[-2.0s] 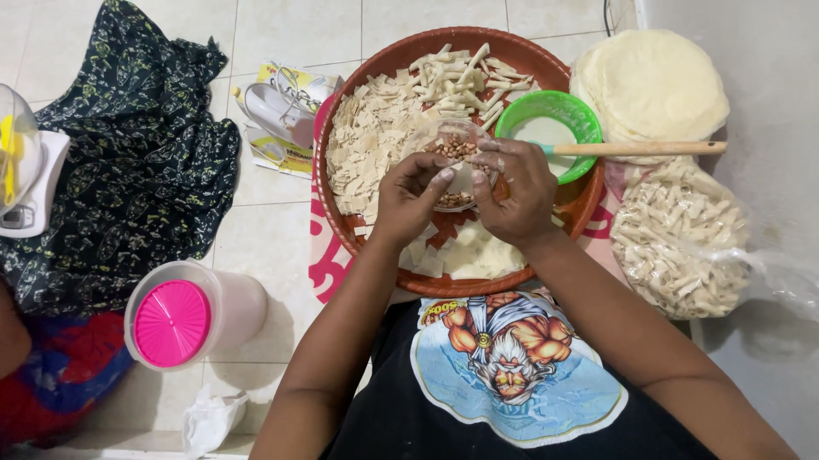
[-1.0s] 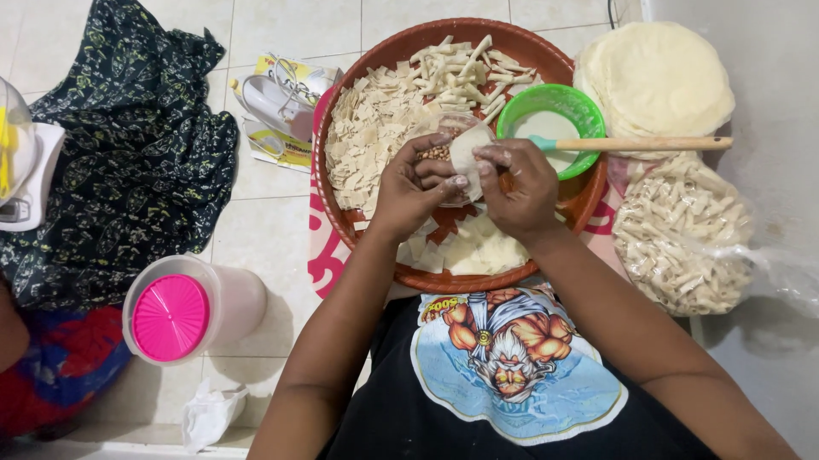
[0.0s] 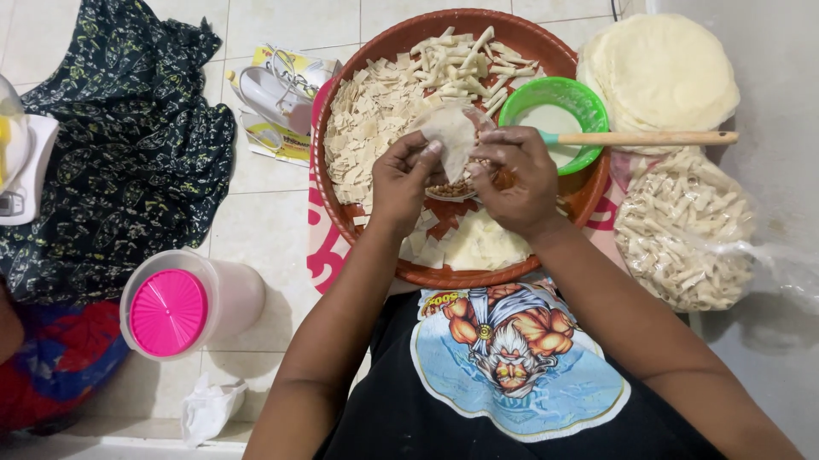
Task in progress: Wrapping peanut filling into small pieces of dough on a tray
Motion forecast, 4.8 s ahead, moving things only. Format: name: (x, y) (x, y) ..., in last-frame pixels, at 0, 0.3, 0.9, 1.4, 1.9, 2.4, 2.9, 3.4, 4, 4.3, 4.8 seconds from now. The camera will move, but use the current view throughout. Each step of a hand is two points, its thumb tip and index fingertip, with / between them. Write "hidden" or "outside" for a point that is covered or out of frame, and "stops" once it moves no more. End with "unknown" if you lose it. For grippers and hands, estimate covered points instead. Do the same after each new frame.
small dough wrapper piece: (450, 138) (447, 135) (457, 140) (462, 154) (458, 152) (460, 157) stops
left hand: (431, 151)/(431, 137) (431, 149)/(426, 132) (455, 167)/(447, 142) (460, 172)/(452, 144) (441, 160)/(446, 155) (447, 164)/(449, 161) (452, 163)/(455, 158) (450, 166)/(456, 161) (451, 168)/(456, 166) (453, 169)/(456, 165) (448, 165)/(454, 158)
right hand: (472, 162)/(476, 150) (464, 161)/(466, 152) (470, 153)/(472, 146) (470, 154)/(471, 144) (467, 161)/(467, 155) (465, 166)/(464, 162) (467, 163)/(467, 157) (468, 167)/(468, 155) (468, 173)/(472, 164) (466, 172)/(472, 163) (461, 172)/(466, 156)

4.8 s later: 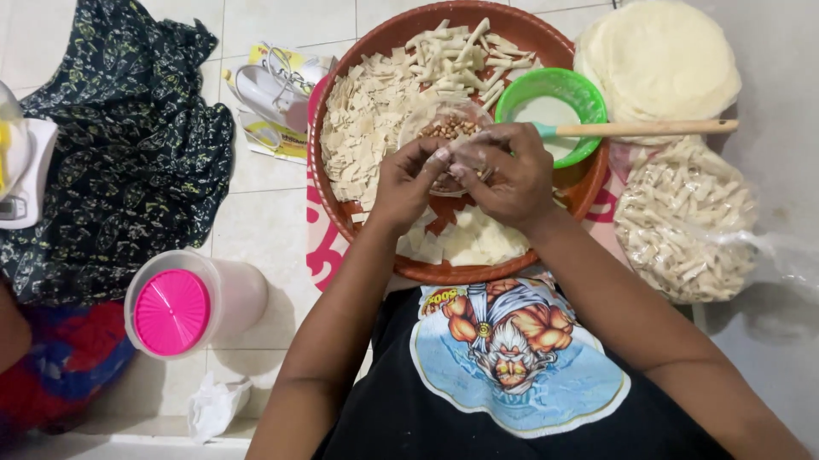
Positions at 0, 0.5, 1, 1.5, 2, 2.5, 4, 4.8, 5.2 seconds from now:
left hand: (445, 157)/(450, 149) (431, 148)/(442, 144) (439, 146)/(442, 140) (449, 161)/(436, 158) (455, 157)/(446, 148) (448, 154)/(440, 134) (452, 152)/(424, 124) (462, 152)/(444, 131) (461, 156)/(454, 132)
right hand: (456, 165)/(462, 147) (464, 154)/(458, 134) (454, 156)/(461, 154) (460, 162)/(457, 162) (470, 160)/(463, 159) (466, 158)/(463, 165) (476, 156)/(472, 164) (476, 154)/(470, 159) (467, 156)/(468, 150)

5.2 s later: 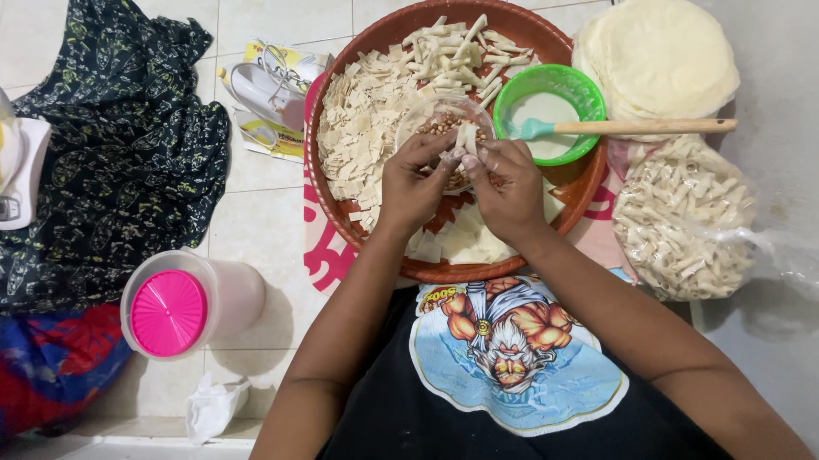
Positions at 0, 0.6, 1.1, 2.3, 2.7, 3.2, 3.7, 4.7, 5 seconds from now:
small dough wrapper piece: (466, 139) (469, 137) (463, 124) (539, 102) (528, 103) (527, 86) (537, 95) (514, 112) (504, 124)
teal spatula with wooden handle: (627, 126) (627, 126) (627, 126) (663, 137) (696, 120) (624, 141) stops
left hand: (461, 157)/(454, 133) (459, 155)/(456, 143) (456, 135)/(451, 134) (523, 118)/(529, 108) (518, 118)/(513, 110) (518, 106)/(514, 108) (529, 113)/(530, 111) (508, 128)/(499, 119) (502, 142)/(490, 130)
right hand: (467, 156)/(468, 151) (483, 149)/(482, 140) (581, 165)/(619, 153) (658, 140)/(669, 123) (699, 122)/(715, 110) (632, 196)/(615, 200) (549, 146)/(547, 71) (523, 125)/(526, 120) (524, 133)/(515, 136)

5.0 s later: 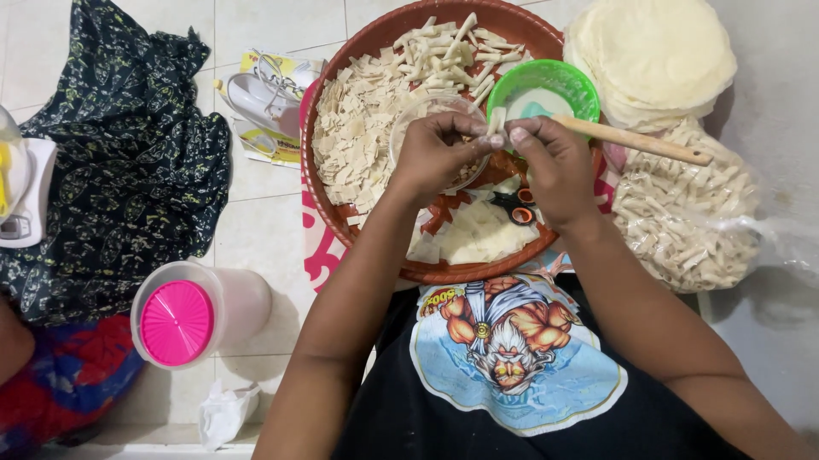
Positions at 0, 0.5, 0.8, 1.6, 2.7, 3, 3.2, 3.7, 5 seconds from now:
small dough wrapper piece: (496, 124) (478, 145) (473, 160) (489, 161) (472, 168) (469, 172) (469, 171) (475, 164) (455, 132)
left hand: (496, 142)/(483, 130) (478, 162)/(469, 144) (473, 171)/(467, 156) (475, 173)/(477, 161) (465, 170)/(463, 156) (466, 178)/(462, 163) (468, 180)/(463, 160) (468, 176)/(463, 160) (444, 143)/(437, 118)
right hand: (517, 132)/(508, 135) (489, 155)/(487, 151) (470, 173)/(481, 152) (486, 171)/(489, 157) (483, 177)/(485, 161) (485, 174)/(486, 159) (482, 173)/(479, 152) (491, 168)/(488, 152) (524, 210)/(523, 205)

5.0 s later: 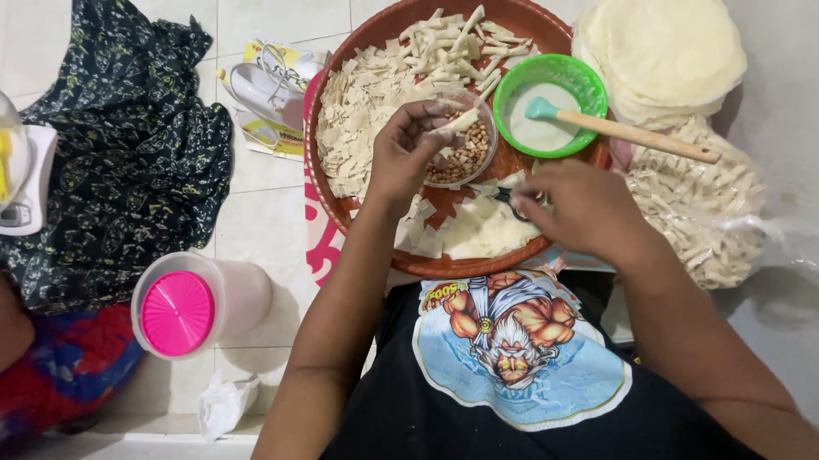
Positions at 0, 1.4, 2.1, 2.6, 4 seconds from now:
small dough wrapper piece: (457, 124) (446, 115) (445, 106) (459, 119) (461, 122)
black and orange scissors: (508, 197) (518, 205) (470, 183) (470, 169) (498, 154)
left hand: (445, 135)/(438, 110) (433, 123)/(428, 111) (433, 118)/(422, 109) (446, 129)/(433, 117) (451, 132)/(451, 117)
right hand: (525, 202)/(523, 198) (534, 222)/(540, 208) (467, 206)/(473, 187) (471, 201)/(474, 196) (482, 181)/(484, 184)

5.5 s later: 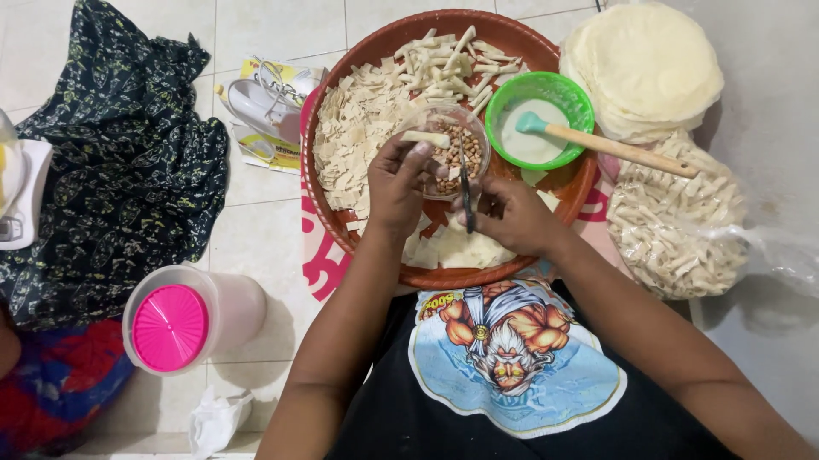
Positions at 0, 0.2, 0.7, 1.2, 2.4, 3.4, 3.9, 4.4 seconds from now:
small dough wrapper piece: (426, 138) (419, 136) (417, 145) (423, 146) (445, 128) (510, 96) stops
teal spatula with wooden handle: (605, 146) (605, 146) (605, 146) (605, 146) (605, 146) (591, 155) (595, 161) (615, 161)
black and orange scissors: (465, 187) (486, 261) (453, 199) (457, 199) (479, 224) stops
left hand: (420, 148)/(422, 136) (414, 147)/(416, 138) (419, 151)/(411, 137) (424, 154)/(416, 139) (449, 137)/(438, 129) (512, 112)/(508, 91) (510, 115)/(510, 94) (507, 106)/(503, 101)
right hand: (454, 220)/(469, 208) (460, 255)/(463, 233) (454, 226)/(468, 208) (452, 229)/(464, 210) (554, 198)/(549, 183) (589, 162)/(591, 148) (588, 172)/(590, 150) (621, 184)/(628, 157)

